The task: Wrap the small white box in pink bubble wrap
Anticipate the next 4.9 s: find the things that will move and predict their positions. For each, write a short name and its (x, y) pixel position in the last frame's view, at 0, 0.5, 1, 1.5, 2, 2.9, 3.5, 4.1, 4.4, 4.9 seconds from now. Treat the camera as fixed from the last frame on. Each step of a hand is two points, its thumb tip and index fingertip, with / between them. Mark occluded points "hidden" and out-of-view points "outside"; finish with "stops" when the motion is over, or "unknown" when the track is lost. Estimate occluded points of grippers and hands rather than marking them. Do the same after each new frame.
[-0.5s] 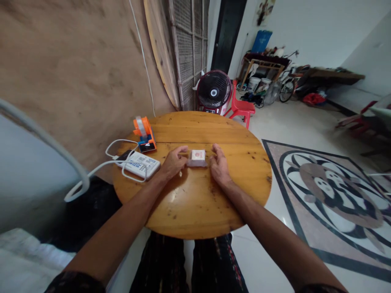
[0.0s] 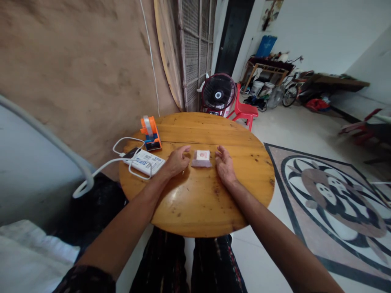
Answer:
left hand: (185, 160)/(190, 147) (195, 166)/(196, 146) (197, 166)/(198, 146) (193, 166)/(198, 149) (193, 167)/(200, 154) (192, 167)/(199, 154) (195, 169)/(199, 151) (197, 169)/(201, 149) (196, 169)/(203, 150) (201, 163)/(199, 149)
right hand: (215, 157)/(218, 146) (215, 158)/(218, 146) (212, 159)/(212, 149) (210, 159)/(209, 151) (209, 160)/(207, 152) (210, 162)/(208, 150) (210, 157)/(212, 150) (201, 160)/(202, 155) (204, 154)/(201, 155) (206, 150)/(206, 152)

